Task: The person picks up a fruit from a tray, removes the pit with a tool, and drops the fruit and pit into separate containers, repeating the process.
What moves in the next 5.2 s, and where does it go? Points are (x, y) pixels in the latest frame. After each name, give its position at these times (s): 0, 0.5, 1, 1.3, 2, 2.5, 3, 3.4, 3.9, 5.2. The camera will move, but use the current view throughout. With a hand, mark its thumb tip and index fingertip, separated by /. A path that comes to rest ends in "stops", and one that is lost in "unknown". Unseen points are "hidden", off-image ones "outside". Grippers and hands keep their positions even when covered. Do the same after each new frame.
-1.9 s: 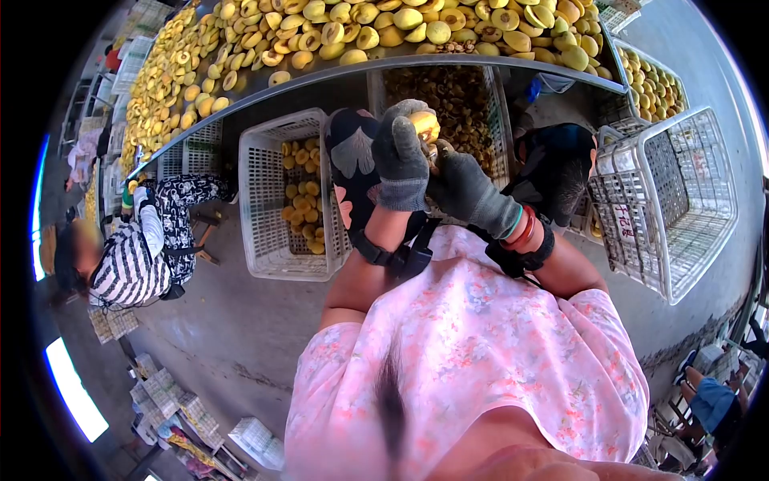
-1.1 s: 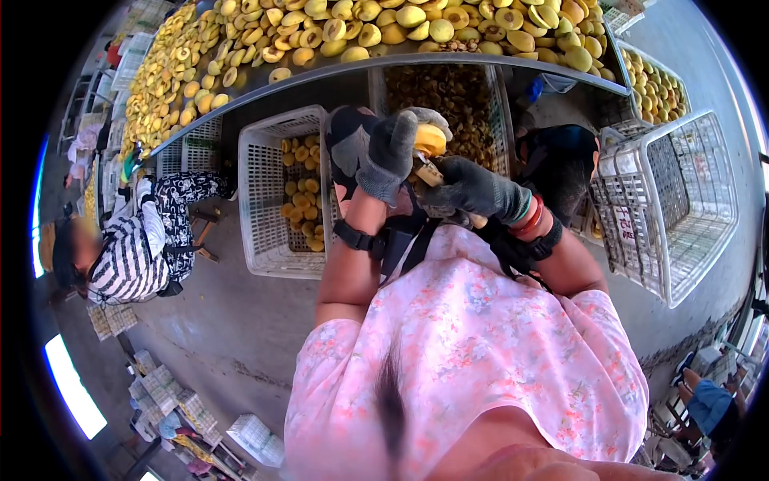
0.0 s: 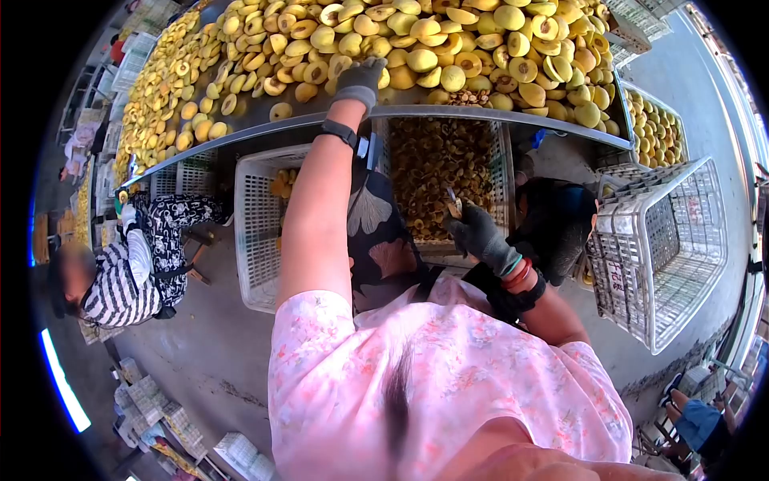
pitting knife with wooden handle: (454, 206) (456, 206) (459, 223) (467, 224) (452, 229) (451, 238) (455, 232) (456, 231) (462, 234) (450, 228)
yellow peach half: (379, 77) (395, 94) (424, 193) (430, 214) (437, 238) (426, 236) (439, 246) (443, 247) (451, 258) (445, 238)
left hand: (371, 76)/(383, 60) (393, 87)/(394, 86) (416, 176)/(423, 154) (426, 196)/(423, 169) (436, 221)/(434, 194) (430, 213)/(403, 193) (442, 240)/(433, 197) (449, 245)/(436, 200) (455, 258)/(438, 206) (441, 225)/(436, 189)
right hand: (446, 222)/(452, 226) (448, 224)/(450, 224) (449, 244)/(446, 230) (451, 246)/(456, 228) (446, 248)/(457, 231) (440, 258)/(438, 243) (440, 250)/(440, 238) (438, 252)/(434, 233) (439, 253)/(439, 229) (431, 252)/(435, 231)

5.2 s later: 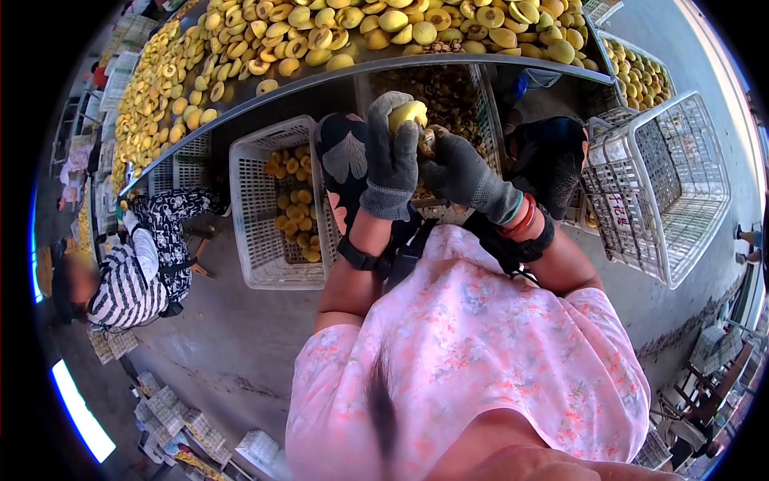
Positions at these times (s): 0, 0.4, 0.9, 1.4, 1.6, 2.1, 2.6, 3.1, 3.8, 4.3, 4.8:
pitting knife with wooden handle: (428, 142) (428, 138) (438, 144) (442, 143) (433, 142) (438, 146) (434, 139) (427, 142) (419, 145) (418, 156) (417, 156)
yellow peach half: (408, 118) (413, 116) (423, 132) (443, 133) (444, 130) (433, 132) (419, 125) (409, 131) (402, 126) (407, 130) (410, 129)
left hand: (411, 123)/(405, 99) (411, 126)/(411, 106) (402, 112)/(418, 102) (433, 131)/(436, 109) (440, 130)/(439, 109) (424, 125)/(427, 111) (394, 121)/(411, 105) (388, 135)/(408, 108) (397, 137)/(407, 106) (399, 134)/(413, 109) (396, 121)/(406, 107)
right hand: (411, 166)/(413, 148) (419, 168)/(411, 151) (428, 163)/(432, 165) (425, 172)/(421, 163) (410, 162)/(402, 146) (412, 180)/(410, 154) (417, 164)/(419, 156) (414, 160)/(422, 145) (414, 177)/(408, 156) (410, 184)/(402, 169) (407, 182)/(397, 171)

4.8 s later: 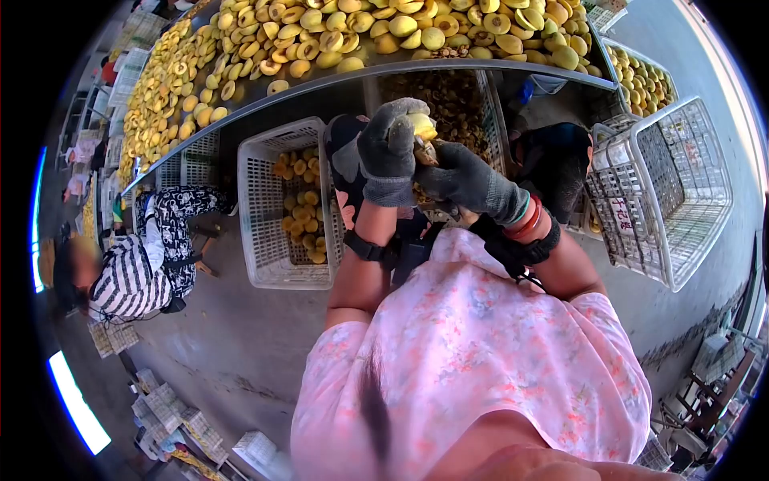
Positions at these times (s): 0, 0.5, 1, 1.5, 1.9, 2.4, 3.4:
pitting knife with wooden handle: (425, 153) (421, 159) (422, 172) (415, 172) (413, 139) (410, 125) (439, 97)
yellow peach half: (419, 127) (415, 132) (421, 142) (390, 129) (338, 147) (318, 171) (287, 176)
peach pit with yellow flesh: hidden hidden hidden (407, 156) (407, 127) hidden hidden
left hand: (406, 118)/(416, 107) (397, 128)/(418, 114) (405, 128)/(432, 126) (345, 101)/(399, 110) (289, 137)/(335, 124) (298, 184)/(318, 175) (295, 165)/(285, 162)
right hand: (416, 178)/(406, 167) (411, 185)/(403, 179) (417, 194)/(410, 194) (411, 190)/(410, 179) (414, 144)/(412, 151) (405, 147)/(406, 133) (435, 110)/(438, 92)

